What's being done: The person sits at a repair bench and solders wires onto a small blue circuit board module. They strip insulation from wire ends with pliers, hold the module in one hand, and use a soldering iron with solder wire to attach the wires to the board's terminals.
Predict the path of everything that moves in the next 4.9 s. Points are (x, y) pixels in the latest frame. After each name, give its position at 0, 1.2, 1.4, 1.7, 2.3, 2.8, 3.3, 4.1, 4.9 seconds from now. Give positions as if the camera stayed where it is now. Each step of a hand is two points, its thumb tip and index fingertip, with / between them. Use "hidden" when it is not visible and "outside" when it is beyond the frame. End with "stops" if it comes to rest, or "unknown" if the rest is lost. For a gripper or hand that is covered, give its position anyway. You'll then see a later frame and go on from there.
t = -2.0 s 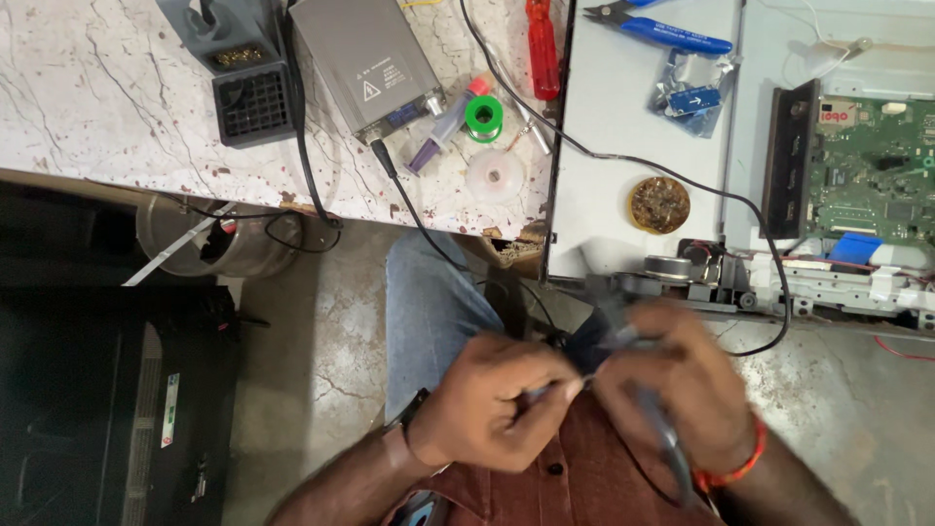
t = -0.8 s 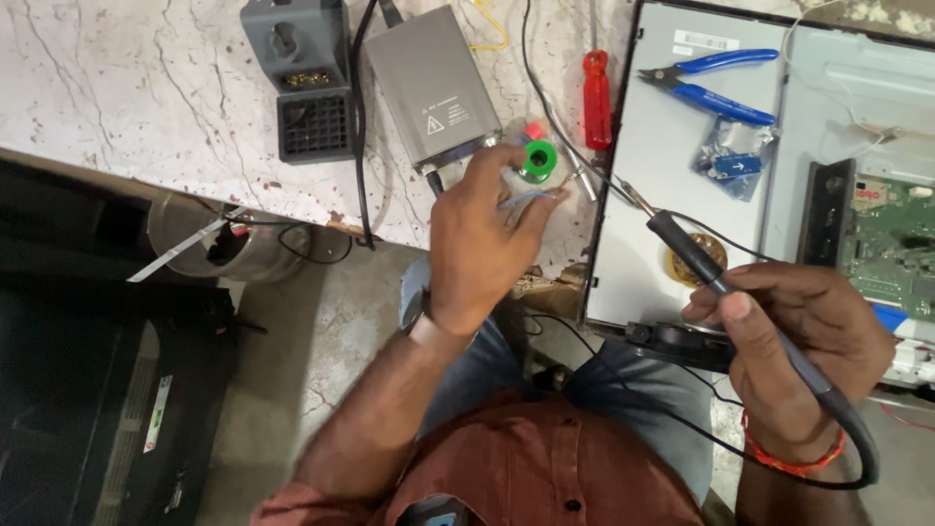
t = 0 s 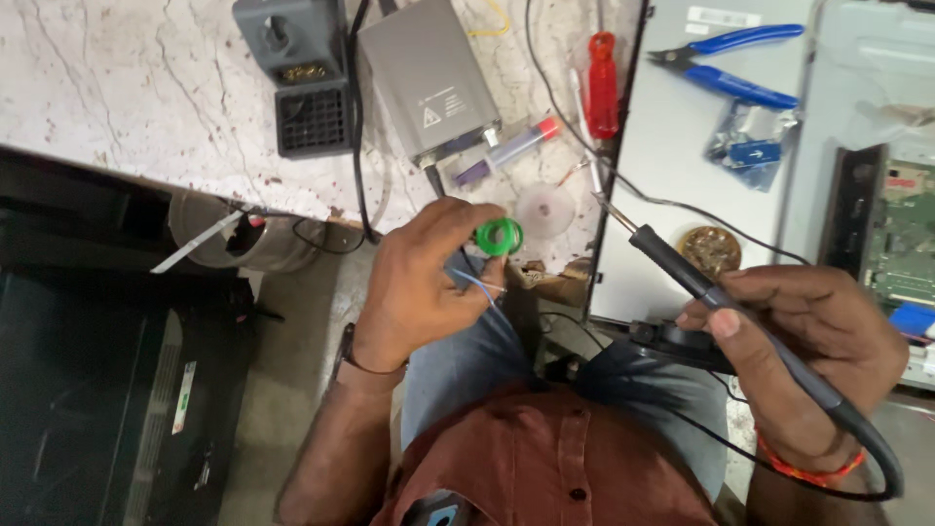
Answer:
soldering iron: (716, 300) (657, 336) (660, 336) (656, 337) (736, 341) (887, 351) (801, 355) (782, 353) (776, 356)
blue and grey wire pair: (476, 281) (446, 321) (448, 318) (460, 320) (510, 297) (661, 252) (659, 252) (652, 257) (651, 259)
left hand: (498, 253)/(500, 210) (453, 324)/(448, 320) (456, 321)/(451, 319) (471, 316)/(466, 317) (529, 289)/(526, 285) (675, 252)/(675, 246) (669, 254)/(669, 249) stops
right hand: (729, 305)/(739, 284) (649, 338)/(656, 315) (654, 337)/(661, 314) (643, 339)/(650, 319) (749, 352)/(754, 335) (922, 374)/(915, 362) (797, 355)/(813, 341) (765, 349)/(791, 332) (768, 355)/(791, 339)

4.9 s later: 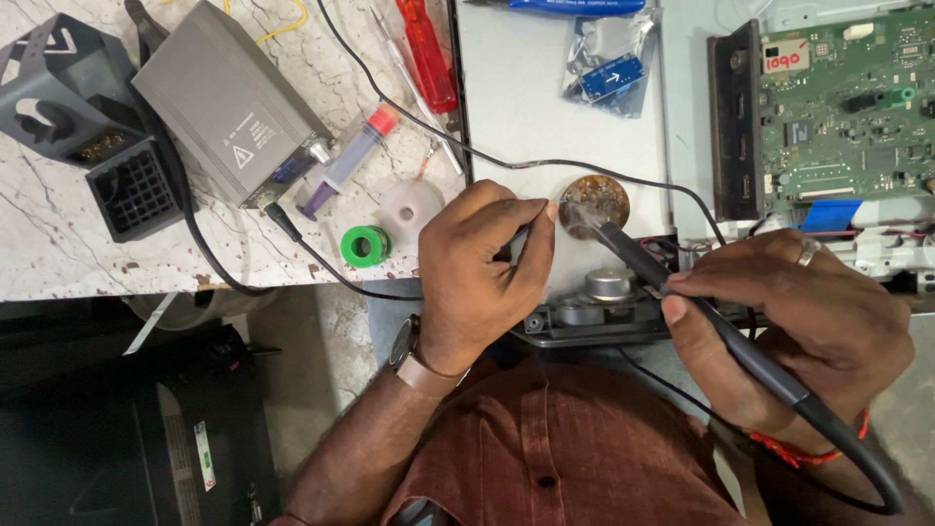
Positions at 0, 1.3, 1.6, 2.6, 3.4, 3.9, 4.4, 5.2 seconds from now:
soldering iron: (681, 294) (683, 301) (702, 291) (691, 292) (685, 291) (697, 290) (711, 271) (722, 243)
blue and grey wire pair: (535, 219) (528, 219) (527, 219) (535, 203) (534, 204) (542, 210) (530, 255) (353, 39)
left hand: (550, 209)/(545, 204) (544, 205)/(535, 202) (544, 207)/(538, 206) (548, 204)/(535, 213) (547, 202)/(534, 211) (543, 205)/(529, 218) (524, 251)/(508, 262) outside
right hand: (673, 294)/(692, 270) (678, 289)/(696, 274) (692, 288)/(709, 273) (675, 292)/(692, 265) (673, 293)/(693, 267) (684, 290)/(703, 267) (717, 273)/(737, 258) (733, 247)/(746, 235)

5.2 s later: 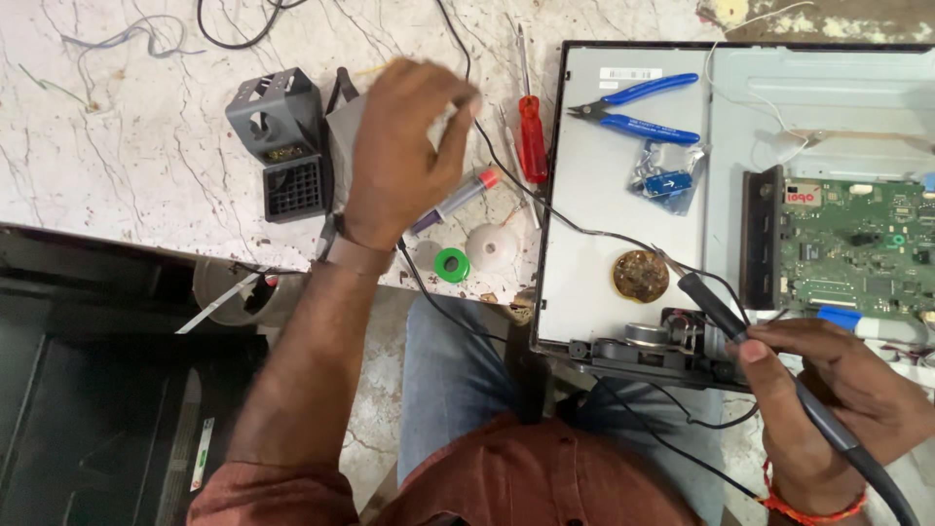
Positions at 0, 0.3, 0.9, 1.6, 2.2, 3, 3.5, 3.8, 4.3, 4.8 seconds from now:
soldering iron: (745, 339) (749, 340) (864, 348) (909, 344) (633, 319) (595, 347) (570, 353) (573, 354) (602, 407) (596, 425)
blue and grey wire pair: (477, 138) (448, 91) stops
white wire: (713, 85) (713, 85) (740, 82) (854, 46) (466, 381) (495, 412) (476, 396) (463, 410) (433, 376) (458, 372)
left hand: (472, 100)/(470, 95) (462, 162)/(467, 153) (695, 127)/(723, 93) (821, 30)/(822, 22) (471, 331)/(464, 319) (510, 397)/(509, 387) (500, 383)/(508, 383) (517, 396)/(522, 381) (495, 357)/(491, 349) (513, 354)/(508, 352)
right hand: (754, 344)/(767, 336) (758, 339)/(768, 340) (899, 393)/(905, 377) outside/(894, 389) (564, 400)/(626, 374) (556, 387)/(588, 386) (536, 395)/(562, 382) (546, 393)/(562, 383) (580, 442)/(592, 428) (589, 463)/(589, 446)

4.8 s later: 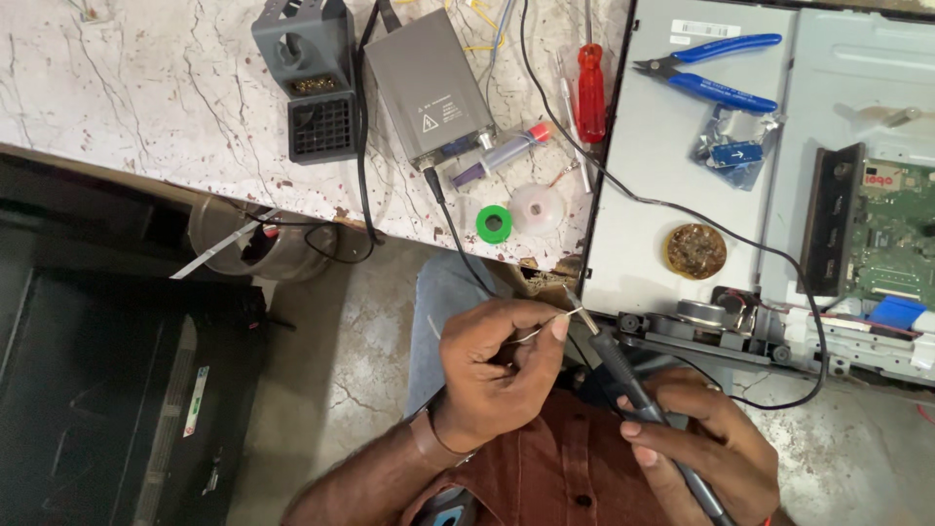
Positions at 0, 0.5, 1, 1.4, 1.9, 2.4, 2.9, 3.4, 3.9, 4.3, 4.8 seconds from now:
soldering iron: (640, 400) (652, 401) (636, 402) (693, 361) (647, 344) (902, 330) (646, 331) (613, 348) (609, 347) (778, 359) (793, 360)
white wire: (529, 336) (529, 335) (533, 338) (552, 358) (566, 382) (557, 365) (462, 343) (454, 338) (456, 336) (544, 282) (654, 253)
left hand: (561, 322)/(554, 319) (560, 320)/(557, 317) (565, 322)/(559, 318) (583, 349)/(580, 344) (597, 382)/(596, 378) (557, 371)/(561, 363) (483, 330)/(483, 327) (477, 322)/(476, 320) (480, 318)/(480, 318) (568, 275)/(568, 269) (656, 255)/(652, 251)
right hand: (629, 438)/(631, 421) (639, 438)/(638, 424) (634, 443)/(636, 429) (650, 408)/(681, 398) (621, 384)/(640, 375) (746, 334)/(797, 329) (647, 355)/(655, 327) (608, 349)/(615, 342) (605, 350)/(610, 339) (766, 367)/(790, 364) (789, 353)/(805, 351)

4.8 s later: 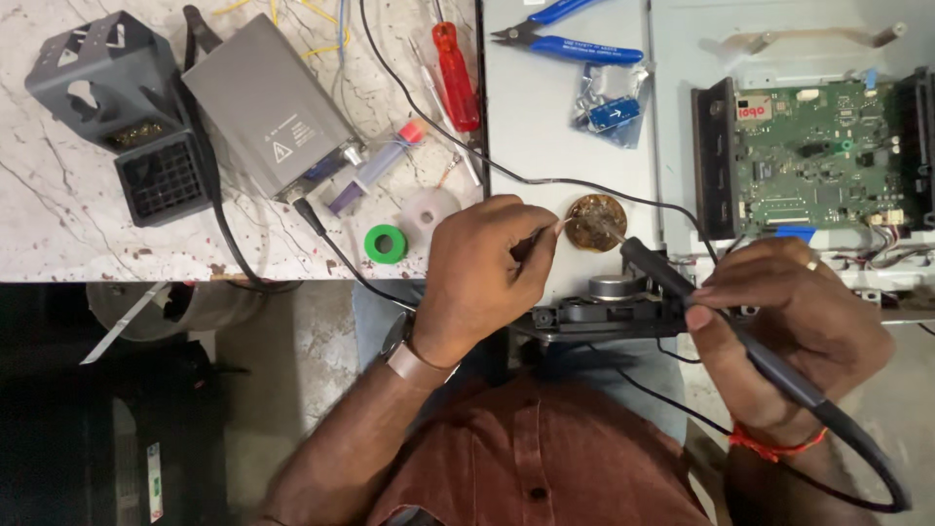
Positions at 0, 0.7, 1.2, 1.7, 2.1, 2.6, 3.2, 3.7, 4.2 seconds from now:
soldering iron: (704, 307) (675, 304) (674, 304) (675, 304) (683, 308) (678, 313) (702, 276) (708, 294) (523, 350)
white wire: (555, 228) (562, 226) (562, 227) (562, 226) (527, 238) (526, 239) (494, 246) (417, 385) (360, 427)
left hand: (557, 230)/(553, 227) (558, 233)/(557, 231) (559, 233)/(557, 231) (557, 231)/(555, 225) (551, 230)/(550, 227) (550, 231)/(550, 228) (531, 234)/(530, 229) (357, 289)/(373, 278) (60, 437)/(119, 401)
right hand: (699, 301)/(712, 296) (671, 304)/(679, 286) (670, 307)/(675, 285) (672, 307)/(677, 288) (680, 303)/(695, 297) (671, 307)/(689, 299) (711, 284)/(729, 277) (615, 379)/(675, 326) (495, 387)/(519, 382)

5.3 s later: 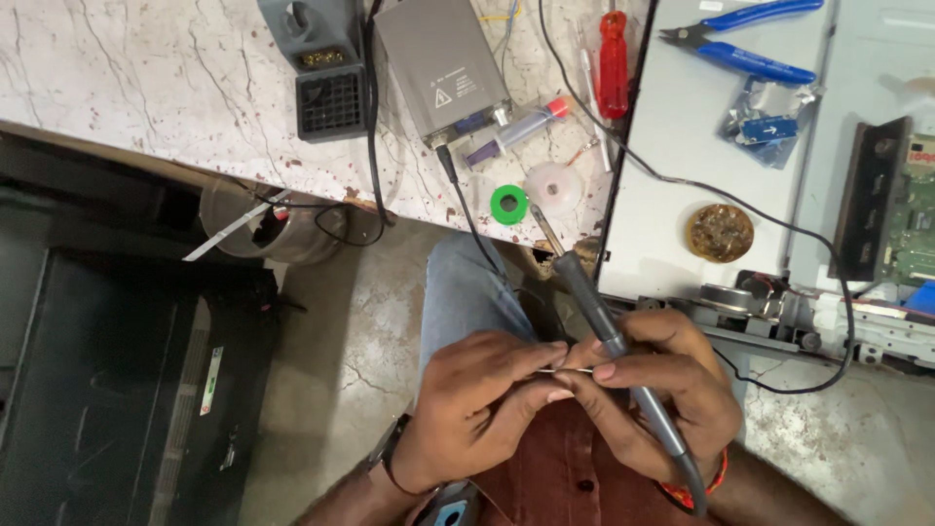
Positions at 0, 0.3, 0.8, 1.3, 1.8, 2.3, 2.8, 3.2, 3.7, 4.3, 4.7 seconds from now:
soldering iron: (611, 336) (630, 329) (636, 365) (618, 375) (633, 374) (620, 381) (692, 332) (663, 338) (672, 352) (680, 314) (624, 326)
white wire: (558, 370) (569, 359) (497, 321) (500, 323) (499, 324) (502, 328) (551, 375) (562, 382) (598, 397) (486, 340) (506, 287)
left hand: (559, 393)/(557, 348) (555, 370)/(557, 353) (526, 310)/(517, 300) (534, 307)/(524, 296) (534, 306)/(525, 298) (535, 309)/(526, 302) (585, 369)/(579, 362) (592, 381)/(587, 373) (574, 414)/(580, 407) (509, 327)/(505, 320) (504, 295)/(499, 283)
right hand: (573, 376)/(609, 361) (592, 360)/(625, 352) (609, 398)/(624, 388) (608, 401)/(608, 397) (613, 404)/(614, 403) (609, 412)/(609, 408) (631, 383)/(663, 381) (613, 388)/(638, 386) (659, 357)/(686, 363) (643, 379)/(664, 350) (630, 336)/(648, 325)

